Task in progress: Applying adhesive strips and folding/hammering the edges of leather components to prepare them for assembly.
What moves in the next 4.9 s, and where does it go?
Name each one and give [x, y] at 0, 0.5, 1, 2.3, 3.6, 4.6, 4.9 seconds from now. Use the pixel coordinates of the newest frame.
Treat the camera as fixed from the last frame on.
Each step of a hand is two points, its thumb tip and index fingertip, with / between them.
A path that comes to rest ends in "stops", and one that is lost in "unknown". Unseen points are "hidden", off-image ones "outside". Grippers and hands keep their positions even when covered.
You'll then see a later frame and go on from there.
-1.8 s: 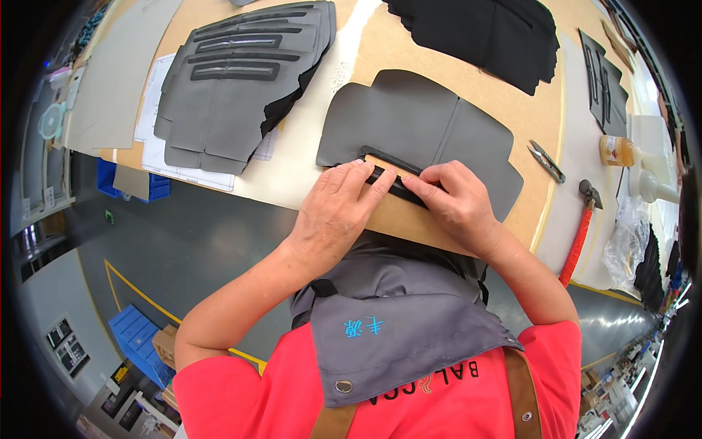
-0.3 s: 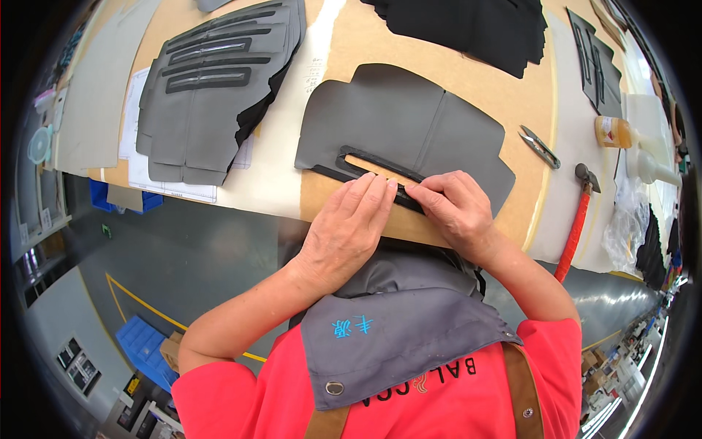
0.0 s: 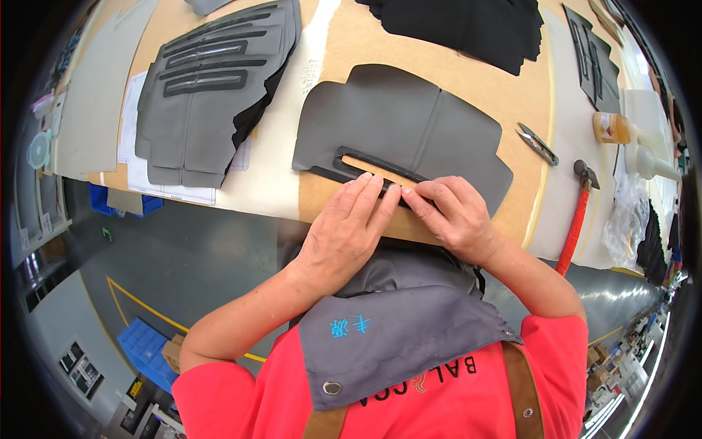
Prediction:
left hand: [368, 221]/[392, 184] [365, 220]/[393, 187] [361, 219]/[396, 189] [369, 218]/[399, 188] [393, 226]/[416, 193] [394, 233]/[425, 204] [391, 236]/[425, 206]
right hand: [424, 210]/[407, 189] [425, 202]/[419, 187] [425, 211]/[416, 191] [430, 211]/[421, 195] [440, 207]/[438, 194] [450, 220]/[443, 208] [455, 228]/[443, 210]

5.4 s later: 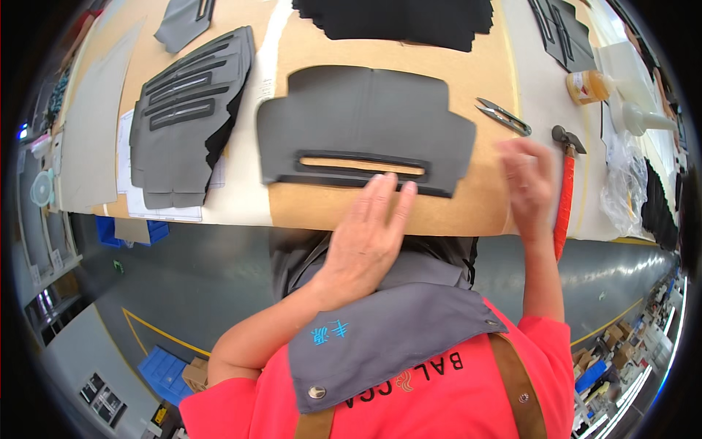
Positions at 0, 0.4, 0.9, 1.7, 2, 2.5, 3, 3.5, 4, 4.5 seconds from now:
gray slotted leather panel with black reverse: [366, 127] [382, 130] [383, 128] [386, 127] [382, 127] [383, 129] [383, 131] [385, 126] [387, 55] outside
red-handled hammer: [567, 184] [574, 184] [465, 208] [431, 203] [428, 203] [462, 221] [525, 192] [566, 182] stops
left hand: [380, 225]/[411, 189] [354, 207]/[373, 182] [358, 205]/[370, 179] [358, 203]/[370, 186] [356, 204]/[367, 187] unknown
right hand: [504, 165]/[505, 146] [565, 184]/[577, 178] [463, 206]/[466, 165] [440, 207]/[420, 167] [441, 209]/[421, 169] [442, 208]/[433, 163] [519, 194]/[521, 167] [458, 191]/[456, 161] [482, 32]/[475, 19] [278, 51]/[279, 42]

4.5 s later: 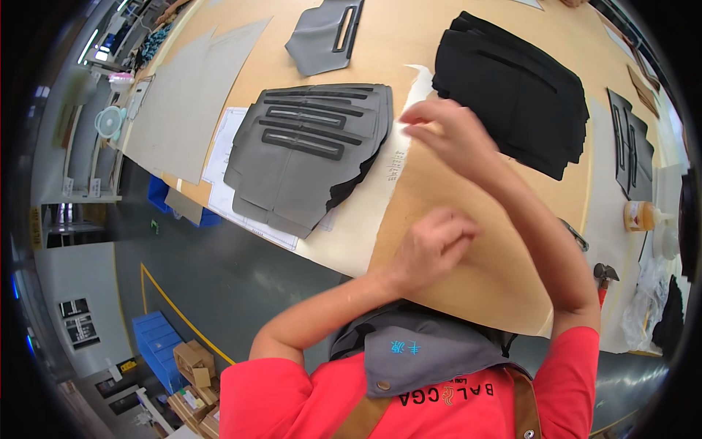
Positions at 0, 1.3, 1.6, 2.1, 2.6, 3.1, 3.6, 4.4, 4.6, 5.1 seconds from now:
gray slotted leather panel with black reverse: [292, 176] [467, 267] [466, 265] [464, 265] [463, 266] [458, 257] [453, 256] [449, 256] stops
left hand: [462, 236]/[473, 227] [433, 241]/[445, 219] [432, 225]/[448, 201] [429, 229]/[448, 203] [428, 231]/[444, 207] [423, 218]/[437, 188] [426, 212]/[448, 190] [436, 225]/[463, 203] [436, 227]/[465, 204] [442, 235]/[466, 210]
right hand: [411, 126]/[412, 116] [503, 234]/[508, 230] [470, 208]/[473, 203] [473, 218]/[467, 202] [462, 220]/[453, 192] [467, 207]/[463, 190] [475, 217]/[462, 196] [482, 223]/[480, 210] [482, 226]/[481, 217] [488, 236]/[485, 224]

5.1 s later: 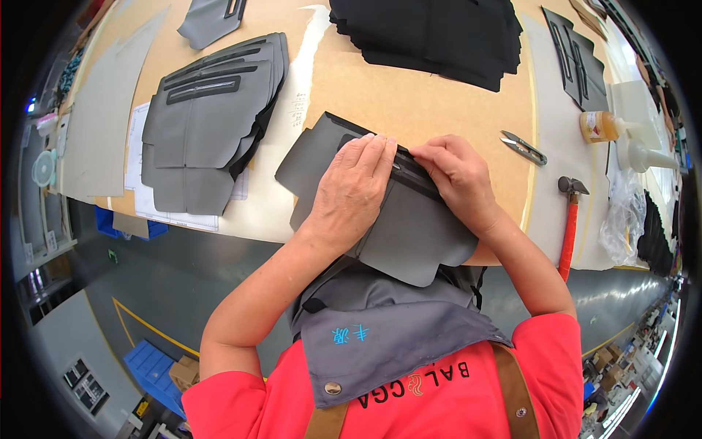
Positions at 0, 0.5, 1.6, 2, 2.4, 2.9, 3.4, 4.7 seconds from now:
gray slotted leather panel with black reverse: [382, 201] [381, 201] [383, 201] [383, 203] [383, 203] [389, 209] [401, 185] [410, 192]
left hand: [371, 173]/[392, 141] [376, 178]/[401, 147] [389, 189]/[418, 157] [398, 192]/[427, 162] [410, 198]/[443, 170] [350, 177]/[377, 145] [350, 177]/[342, 168] [368, 149]/[367, 166]
right hand: [425, 164]/[418, 151] [431, 179]/[417, 152] [445, 183]/[429, 168] [457, 187]/[444, 173] [470, 193]/[458, 178] [512, 164]/[517, 142] [494, 196]/[498, 178] [527, 160]/[533, 146]

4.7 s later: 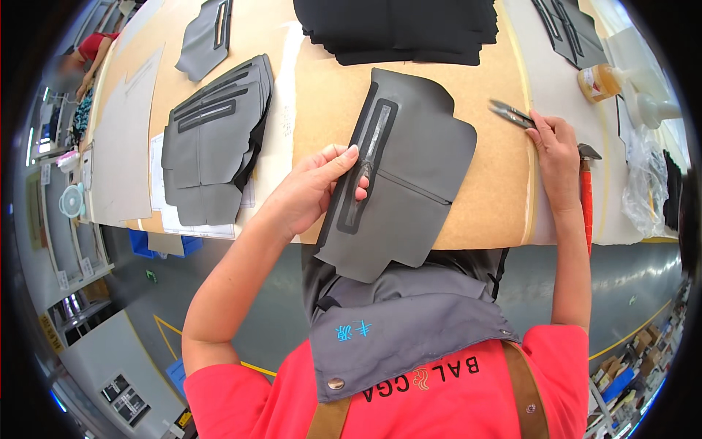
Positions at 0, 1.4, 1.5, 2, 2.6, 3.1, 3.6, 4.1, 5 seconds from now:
gray slotted leather panel with black reverse: [403, 181] [409, 182] [408, 183] [410, 183] [410, 187] [401, 179] [396, 184] [413, 188] [417, 203]
metal thread snips: [516, 115] [410, 175] [408, 175] [404, 175] [456, 141] [454, 159] [528, 116] [518, 131] [536, 144]
left hand: [354, 146]/[358, 162] [359, 156]/[366, 172] [359, 156]/[365, 172] [361, 158]/[365, 171] [368, 162]/[371, 181] [338, 144]/[343, 151] [358, 152]/[360, 158] [343, 183]/[344, 148] [372, 197]/[361, 162]
right hand: [528, 131]/[532, 116] [414, 187]/[414, 164] [414, 187]/[413, 164] [409, 186]/[408, 165] [411, 144]/[422, 168] [426, 145]/[426, 161] [511, 104]/[511, 98] [487, 133]/[493, 146] [515, 144]/[516, 147]

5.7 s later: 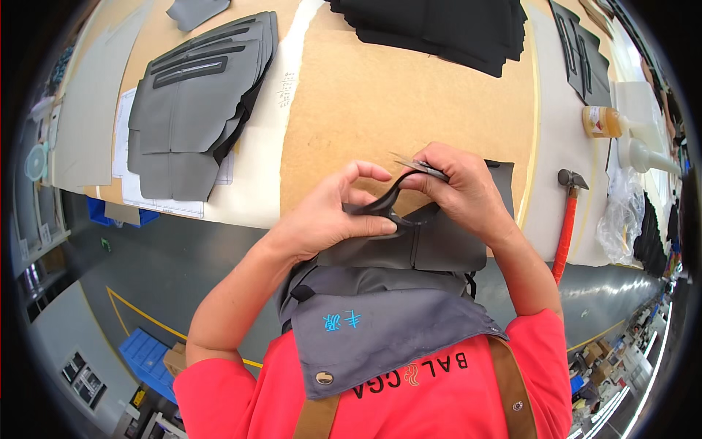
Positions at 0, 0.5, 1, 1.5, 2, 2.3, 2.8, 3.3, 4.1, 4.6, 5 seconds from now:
metal thread snips: [426, 169] [451, 199] [428, 205] [429, 205] [426, 206] [426, 204] [425, 205] [434, 200] [434, 194] stops
left hand: [392, 227]/[387, 179] [393, 208]/[374, 161] [401, 209]/[382, 159] [401, 210]/[385, 160] [396, 211]/[380, 163] [399, 211]/[381, 162] [400, 210]/[385, 167] [397, 204]/[382, 156] [400, 206]/[386, 155] [403, 205]/[390, 156] [405, 206]/[392, 157]
right hand: [406, 181]/[418, 175] [453, 199]/[435, 179] [437, 209]/[431, 213] [440, 208]/[432, 214] [436, 209]/[430, 213] [435, 207]/[428, 211] [434, 206]/[431, 217] [442, 208]/[443, 198] [443, 206]/[448, 190] stops

